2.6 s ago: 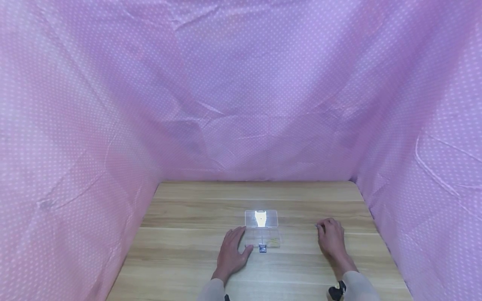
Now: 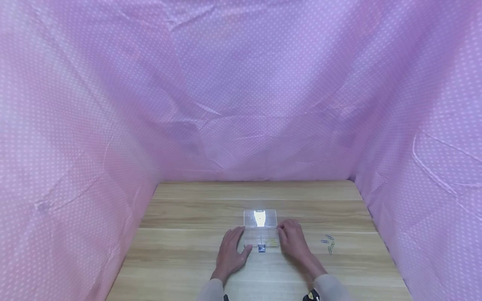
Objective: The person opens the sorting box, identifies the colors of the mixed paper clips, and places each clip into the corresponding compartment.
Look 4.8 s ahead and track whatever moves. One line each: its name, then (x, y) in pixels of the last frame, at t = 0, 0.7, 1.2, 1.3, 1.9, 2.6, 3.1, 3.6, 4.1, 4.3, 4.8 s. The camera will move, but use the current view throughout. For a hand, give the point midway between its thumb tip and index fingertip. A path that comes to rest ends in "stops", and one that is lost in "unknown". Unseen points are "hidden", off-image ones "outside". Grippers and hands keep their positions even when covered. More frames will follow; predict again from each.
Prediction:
right hand: (277, 231) (272, 232) (272, 233) (272, 234) (272, 233) (283, 231) (295, 232) (308, 233) (322, 234) (326, 236) (329, 237)

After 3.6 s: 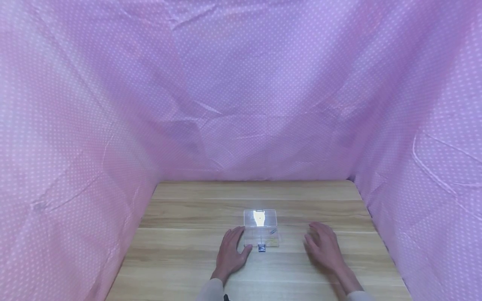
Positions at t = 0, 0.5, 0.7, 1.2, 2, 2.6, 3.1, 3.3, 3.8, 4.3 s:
blue paper clip: (330, 237) (330, 237) (330, 237) (329, 236) (329, 236) (328, 235) (328, 236) (328, 236) (325, 232) (315, 227)
right hand: (308, 232) (322, 233) (326, 235) (329, 237) (329, 240) (330, 240) (330, 240) (330, 240) (327, 235) (316, 230)

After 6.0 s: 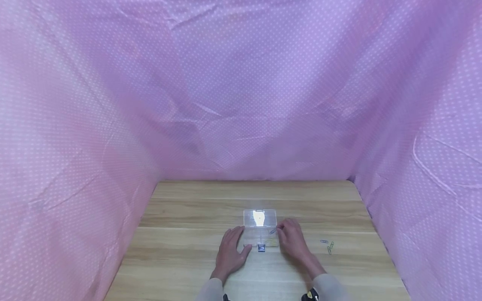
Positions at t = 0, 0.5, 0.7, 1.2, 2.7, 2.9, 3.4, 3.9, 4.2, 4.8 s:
right hand: (276, 232) (272, 233) (272, 233) (272, 234) (305, 235) (311, 236) (321, 239) (324, 243) stops

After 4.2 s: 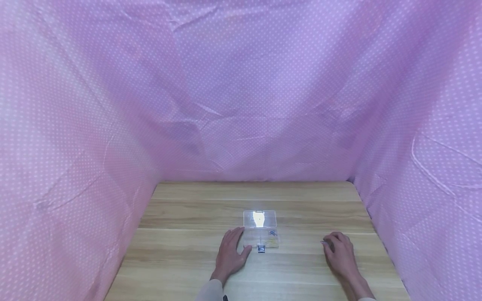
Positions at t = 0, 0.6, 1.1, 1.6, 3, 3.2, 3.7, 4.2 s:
blue paper clip: (323, 242) (323, 242) (322, 241) (322, 240) (283, 231) (278, 230) (273, 231) (272, 232)
right hand: (324, 245) (325, 245) (325, 245) (324, 244) (283, 235) (278, 234) (273, 233) (272, 233)

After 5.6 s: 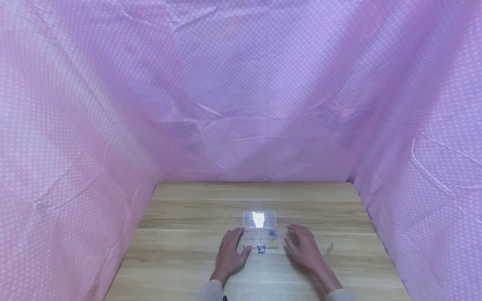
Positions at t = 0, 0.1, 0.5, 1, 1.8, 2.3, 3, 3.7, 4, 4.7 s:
right hand: (286, 235) (289, 235) (304, 236) (318, 240) (331, 246) stops

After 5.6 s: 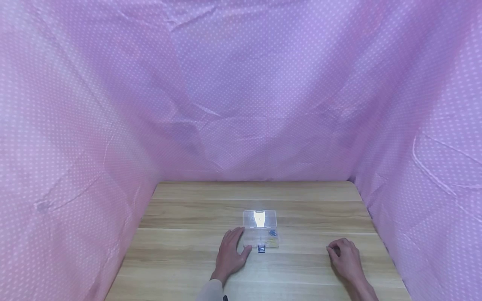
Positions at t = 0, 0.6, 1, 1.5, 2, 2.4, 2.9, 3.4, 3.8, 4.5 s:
green paper clip: (328, 247) (319, 242) (305, 237) (287, 233) (273, 230) (265, 229) (263, 230) (263, 233) stops
right hand: (329, 251) (320, 243) (306, 239) (287, 236) (272, 235) (266, 232) (263, 232) (263, 232) (266, 233) (281, 233)

